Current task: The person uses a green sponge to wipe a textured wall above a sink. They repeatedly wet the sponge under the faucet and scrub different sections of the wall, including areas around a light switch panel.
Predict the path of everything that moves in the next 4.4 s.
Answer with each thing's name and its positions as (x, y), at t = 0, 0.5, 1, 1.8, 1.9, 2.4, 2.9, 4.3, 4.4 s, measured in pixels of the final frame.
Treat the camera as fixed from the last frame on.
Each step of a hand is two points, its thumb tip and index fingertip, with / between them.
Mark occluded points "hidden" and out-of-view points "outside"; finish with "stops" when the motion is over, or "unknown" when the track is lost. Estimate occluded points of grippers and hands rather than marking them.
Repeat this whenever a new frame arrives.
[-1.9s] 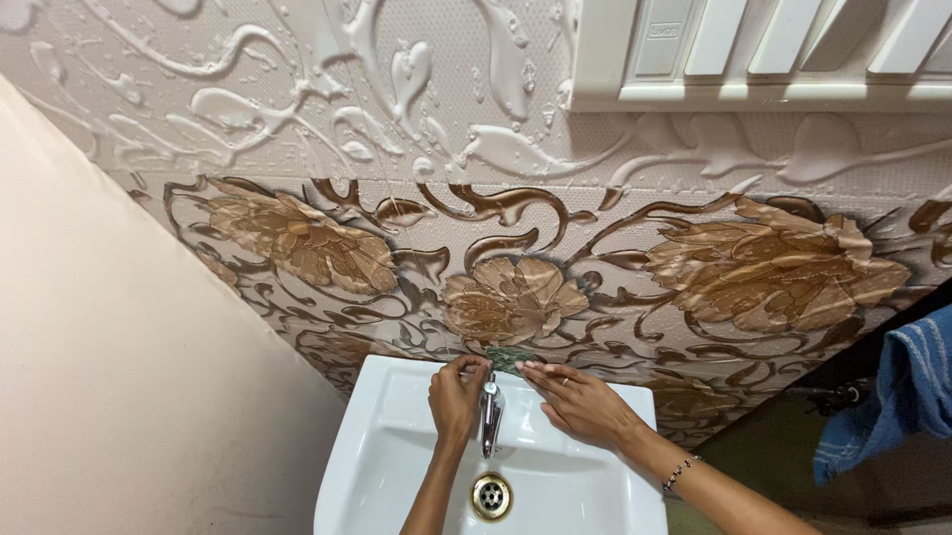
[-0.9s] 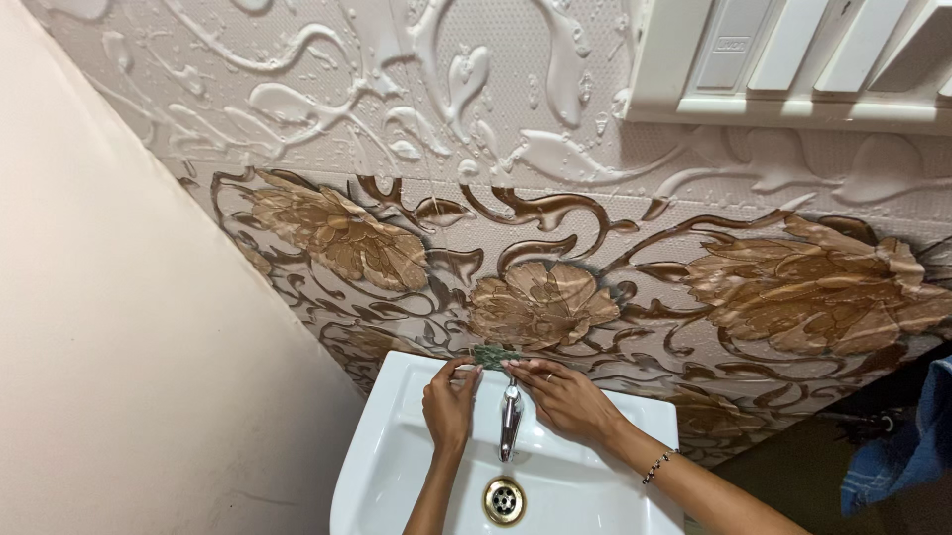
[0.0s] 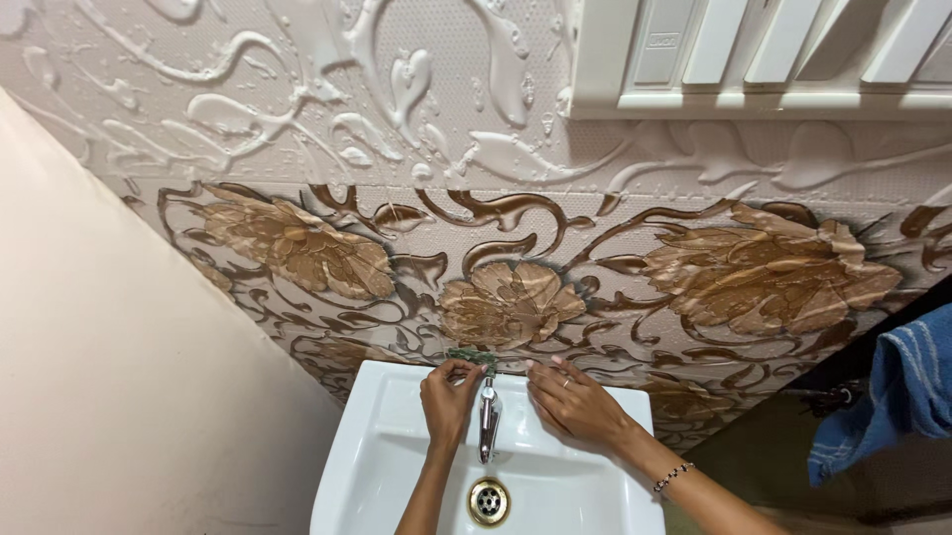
green sponge: (472, 358) (475, 356) (472, 356) (472, 357) (469, 357) (471, 357) (499, 363) (551, 396) (546, 384)
left hand: (484, 367)/(473, 369) (483, 364)/(476, 367) (479, 365)/(473, 367) (464, 374)/(461, 370) (454, 371)/(449, 367) (465, 370)/(456, 367) (461, 379)/(462, 371) (519, 398)/(521, 385) (518, 380)/(518, 368)
right hand: (543, 411)/(535, 387) (545, 408)/(543, 393) (551, 413)/(548, 396) (514, 380)/(492, 364) (508, 380)/(487, 364) (506, 378)/(495, 367) (522, 388)/(520, 374) (570, 434)/(573, 422) (564, 429)/(561, 415)

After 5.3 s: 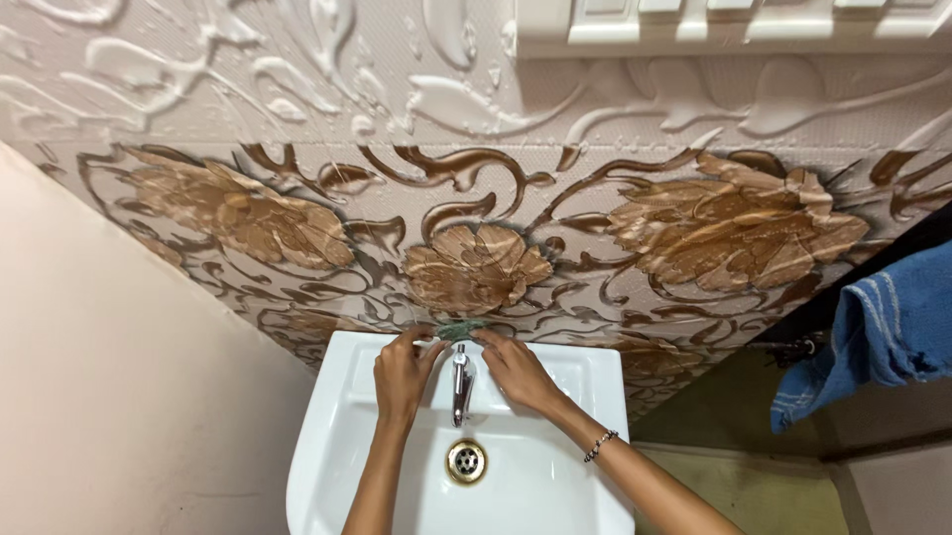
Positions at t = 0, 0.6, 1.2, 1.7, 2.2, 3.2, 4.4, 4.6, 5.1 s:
green sponge: (460, 328) (440, 325) (381, 319) (383, 313) (373, 308) (408, 316) (372, 274) (348, 286) (363, 282)
left hand: (445, 343)/(428, 332) (431, 332)/(423, 329) (367, 323)/(361, 322) (380, 321)/(375, 324) (362, 327)/(369, 320) (391, 326)/(393, 326) (354, 293)/(357, 289) (333, 300)/(336, 294) (344, 291)/(345, 287)
right hand: (480, 341)/(470, 323) (453, 322)/(471, 358) (374, 336)/(386, 327) (381, 320)/(393, 321) (376, 308)/(377, 314) (402, 325)/(410, 323) (364, 288)/(371, 277) (345, 303)/(357, 288) (351, 299)/(366, 285)

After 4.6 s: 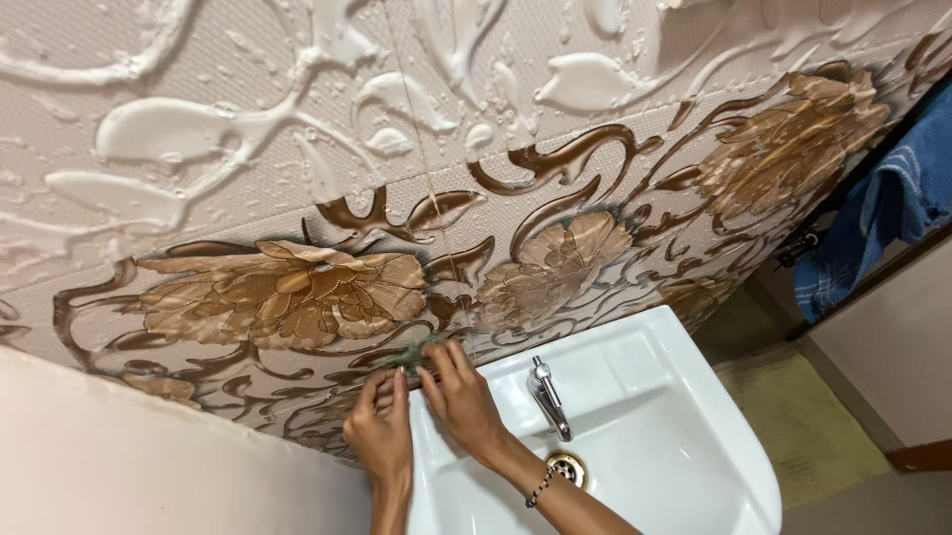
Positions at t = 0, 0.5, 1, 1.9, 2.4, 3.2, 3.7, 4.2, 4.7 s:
green sponge: (412, 354) (431, 342) (365, 356) (430, 411) (385, 400) (414, 373) (409, 369) (383, 377) (324, 396)
left hand: (397, 378)/(392, 370) (410, 361)/(404, 357) (349, 382)/(336, 371) (422, 460)/(421, 441) (402, 452)/(376, 421) (436, 418)/(405, 383) (428, 422)/(397, 385) (398, 431)/(375, 393) (342, 442)/(320, 408)
right hand: (425, 374)/(429, 351) (432, 366)/(441, 343) (374, 370)/(376, 356) (428, 418)/(431, 401) (389, 411)/(388, 375) (430, 376)/(437, 357) (425, 400)/(420, 376) (408, 413)/(385, 378) (352, 431)/(333, 396)

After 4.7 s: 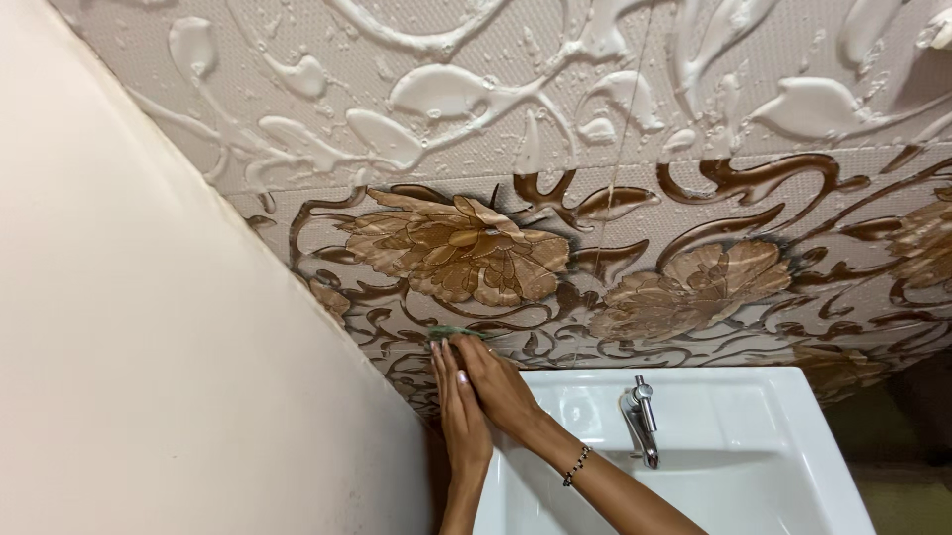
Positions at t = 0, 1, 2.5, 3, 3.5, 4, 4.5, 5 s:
green sponge: (451, 334) (355, 335) (441, 348) (563, 336) (484, 313) (489, 354) (549, 363) (460, 364)
left hand: (457, 375)/(443, 344) (356, 361)/(357, 345) (463, 367)/(448, 345) (596, 380)/(566, 346) (506, 362)/(477, 326) (517, 386)/(504, 365) (572, 388)/(551, 368) (480, 374)/(460, 364)
right hand: (465, 371)/(457, 337) (382, 364)/(358, 331) (463, 369)/(441, 349) (589, 375)/(580, 333) (479, 366)/(480, 319) (518, 372)/(493, 358) (571, 390)/(557, 361) (480, 384)/(467, 361)

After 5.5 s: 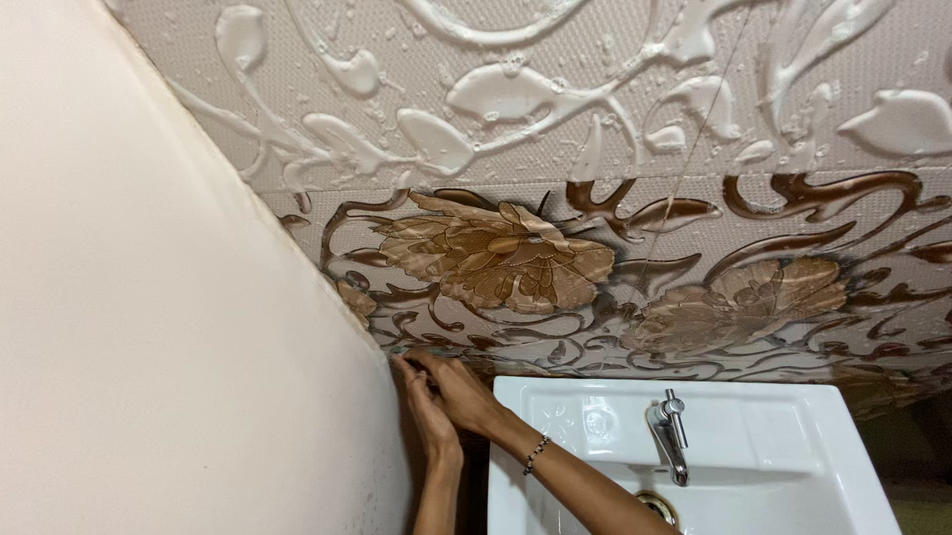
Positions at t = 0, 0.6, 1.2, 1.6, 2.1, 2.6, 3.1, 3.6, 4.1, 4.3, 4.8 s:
green sponge: (454, 373) (417, 377) (549, 369) (660, 381) (699, 380) (732, 364) (737, 389) (881, 435) outside outside outside
left hand: (406, 376)/(395, 358) (414, 388)/(426, 381) (538, 391)/(521, 387) (639, 386)/(630, 396) (665, 375)/(670, 391) (673, 364)/(678, 369) (662, 380)/(664, 378) (747, 415)/(743, 407) (943, 408)/outside outside outside
right hand: (427, 384)/(407, 356) (434, 395)/(419, 385) (542, 390)/(526, 372) (647, 413)/(637, 376) (677, 407)/(674, 390) (713, 387)/(716, 365) (728, 423)/(730, 403) (830, 457)/(882, 434) outside outside outside

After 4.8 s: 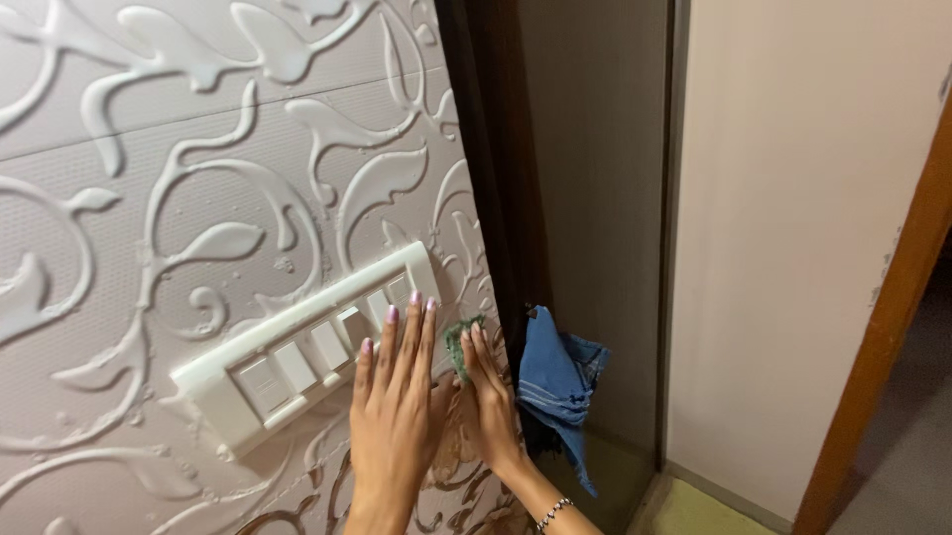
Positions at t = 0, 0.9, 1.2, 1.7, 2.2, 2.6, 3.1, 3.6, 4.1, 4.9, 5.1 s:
green sponge: (464, 343) (478, 342) (470, 330) (470, 302) (469, 291) (467, 261) (448, 246) (447, 243) (446, 197) (422, 122) (399, 89)
left hand: (455, 377)/(423, 312) (459, 428)/(440, 361) (453, 426)/(434, 364) (458, 423)/(435, 363) (451, 423)/(434, 359) (455, 435)/(437, 368) (454, 425)/(438, 358) (456, 399)/(442, 332) (459, 399)/(445, 332) (460, 401)/(448, 334) (467, 393)/(452, 335)
right hand: (469, 378)/(468, 332) (474, 376)/(481, 332) (468, 364)/(475, 320) (467, 335)/(476, 293) (468, 325)/(474, 283) (465, 296)/(473, 252) (451, 283)/(450, 240) (459, 279)/(450, 232) (451, 233)/(447, 188) (431, 160)/(423, 110) (410, 138)/(405, 82)

